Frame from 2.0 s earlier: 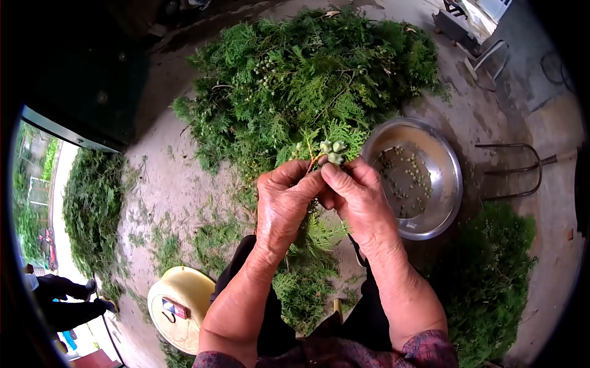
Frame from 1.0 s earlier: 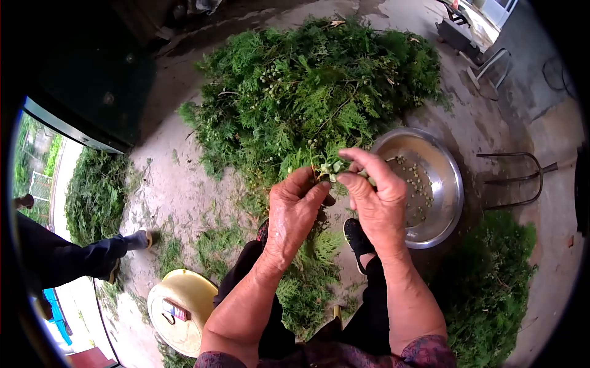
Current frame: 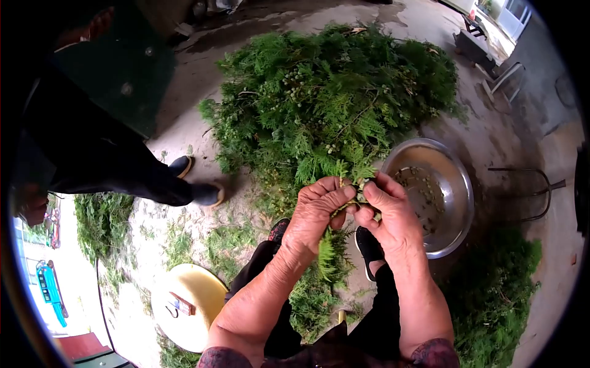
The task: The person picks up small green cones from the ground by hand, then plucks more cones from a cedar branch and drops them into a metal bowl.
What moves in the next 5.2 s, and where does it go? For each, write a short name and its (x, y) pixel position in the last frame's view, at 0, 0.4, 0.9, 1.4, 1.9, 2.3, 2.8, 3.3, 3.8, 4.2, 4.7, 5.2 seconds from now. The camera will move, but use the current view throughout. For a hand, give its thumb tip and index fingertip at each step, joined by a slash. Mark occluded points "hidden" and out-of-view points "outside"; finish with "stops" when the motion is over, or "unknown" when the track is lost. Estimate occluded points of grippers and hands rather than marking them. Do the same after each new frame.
cedar branch: (336, 216) (347, 217) (344, 217) (320, 250) (311, 251) (290, 252) (312, 197) (320, 192) (322, 190) (322, 193) (320, 194) (320, 202)
handful of green cones: (371, 201) (373, 186) (419, 186) (426, 204) hidden hidden hidden hidden hidden hidden hidden hidden
handful of green cones: hidden hidden hidden hidden hidden hidden hidden hidden hidden hidden (338, 194) (357, 188)
left hand: (350, 188)/(351, 194) (355, 183)/(356, 187) (342, 180)/(342, 193) (294, 179)/(307, 191) (262, 186)/(282, 196) (237, 224)/(252, 211) (228, 168)/(210, 150) (330, 205)/(328, 199) (328, 200)/(325, 206) (329, 204)/(325, 205) (332, 207)/(323, 208) (326, 206)/(326, 207)
right hand: (367, 183)/(363, 179) (374, 185)/(370, 178) (428, 173)/(422, 174) (460, 203)/(456, 198) (346, 212)/(342, 210) (314, 251)/(310, 220) (332, 219)/(351, 181) (335, 216)/(353, 166) (340, 209)/(360, 163) (336, 199)/(342, 184) (330, 200)/(333, 190) (363, 184)/(356, 178)

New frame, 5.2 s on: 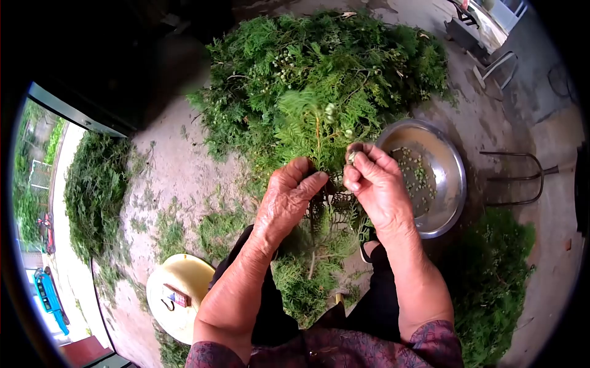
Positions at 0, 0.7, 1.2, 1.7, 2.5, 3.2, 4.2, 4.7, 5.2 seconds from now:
cedar branch: (316, 175) (317, 168) (308, 163) (318, 168) (303, 170) (310, 168) (323, 179) (318, 177) (316, 177)
handful of green cones: (354, 158) (367, 160) (376, 161) hidden hidden (359, 160) (357, 162) (356, 163) (374, 165)
left hand: (323, 178)/(323, 179) (333, 179)/(324, 174) (321, 166)/(317, 156) (335, 172)/(323, 156) (323, 175)/(314, 157) (323, 165)/(324, 163) (335, 173)/(334, 163) (329, 162)/(323, 158) (326, 161)/(322, 156)
right hand: (360, 154)/(353, 148) (342, 174)/(343, 165) (382, 144)/(375, 137) (354, 158)/(348, 147) (352, 156)/(349, 157) (345, 161)/(343, 147) (353, 157)/(344, 152) (351, 165)/(343, 154) (381, 151)/(374, 145)

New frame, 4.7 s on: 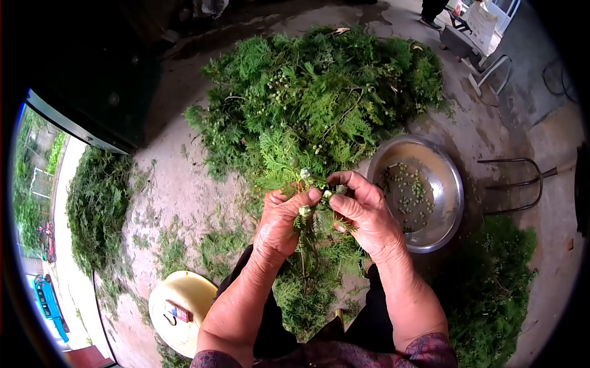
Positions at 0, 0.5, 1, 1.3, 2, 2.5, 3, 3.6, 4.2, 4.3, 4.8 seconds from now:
cedar branch: (306, 207) (305, 206) (289, 208) (304, 210) (309, 194) (313, 200) (320, 205) (316, 200) (315, 202) (316, 206) (287, 224)
handful of green cones: (342, 193) (361, 192) (336, 201) (348, 200) hidden hidden hidden hidden hidden hidden hidden
handful of green cones: hidden hidden hidden hidden hidden hidden (343, 209) (353, 174) (354, 184) (382, 174) hidden
left hand: (316, 192)/(311, 187) (314, 190)/(311, 185) (311, 187)/(313, 189) (317, 188)/(318, 187) (320, 187)/(319, 199) (333, 201)/(328, 207) (332, 208)/(333, 207) (323, 197)/(322, 204) (322, 194)/(325, 203) (312, 186)/(318, 200) (247, 167)/(262, 180)
right hand: (336, 195)/(329, 184) (368, 178)/(361, 173) (318, 208)/(318, 196) (353, 190)/(345, 189) (438, 170)/(433, 166) (347, 182)/(344, 184) (348, 194)/(336, 178) (352, 181)/(349, 170) (363, 181)/(352, 174) (389, 167)/(384, 164) (430, 181)/(429, 177)

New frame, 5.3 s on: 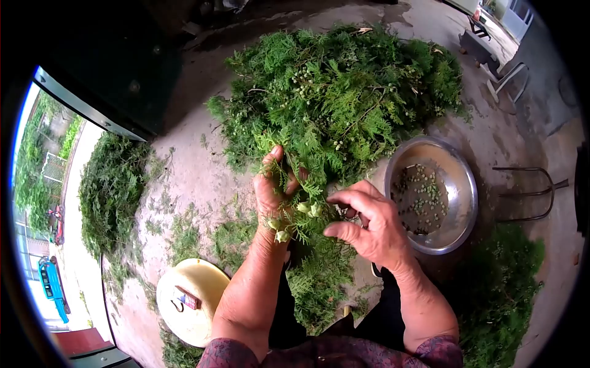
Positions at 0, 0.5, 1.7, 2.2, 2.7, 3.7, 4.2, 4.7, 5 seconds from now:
cedar branch: (297, 193) (325, 179) (341, 176) (335, 177) (341, 188) (338, 195) (333, 186) (332, 179) (341, 183)
handful of green cones: hidden hidden (358, 185) (384, 170) (366, 183) (366, 179) hidden hidden hidden
left hand: (273, 147)/(286, 162) (277, 155)/(280, 150) (351, 179)/(352, 180) (345, 181)/(338, 190) (355, 190)/(354, 188) (348, 183)/(348, 187) (316, 161)/(330, 162) (325, 162)/(346, 158) (321, 164)/(334, 162)
right hand: (326, 232)/(336, 203) (350, 194)/(353, 188) (360, 173)/(355, 170) (375, 171)/(373, 161) (371, 170)/(365, 175) (375, 167)/(366, 174) (356, 184)/(352, 179) (336, 192)/(342, 180) (348, 184)/(353, 189)

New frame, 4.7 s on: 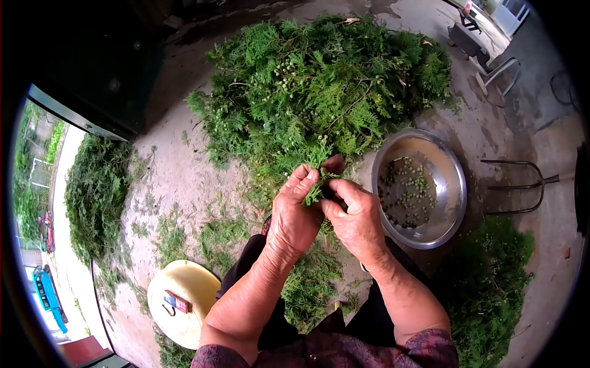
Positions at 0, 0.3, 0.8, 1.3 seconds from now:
cedar branch: (317, 184) (327, 188) (327, 184) (326, 201)
small cedar sprig: hidden hidden (331, 170) (356, 174)
left hand: (310, 167)/(333, 161) (305, 168)/(319, 165) (329, 186)/(328, 185) (342, 189)/(344, 191)
right hand: (322, 198)/(328, 185) (335, 189)/(341, 194) (337, 189)/(347, 195) (357, 171)/(359, 179)

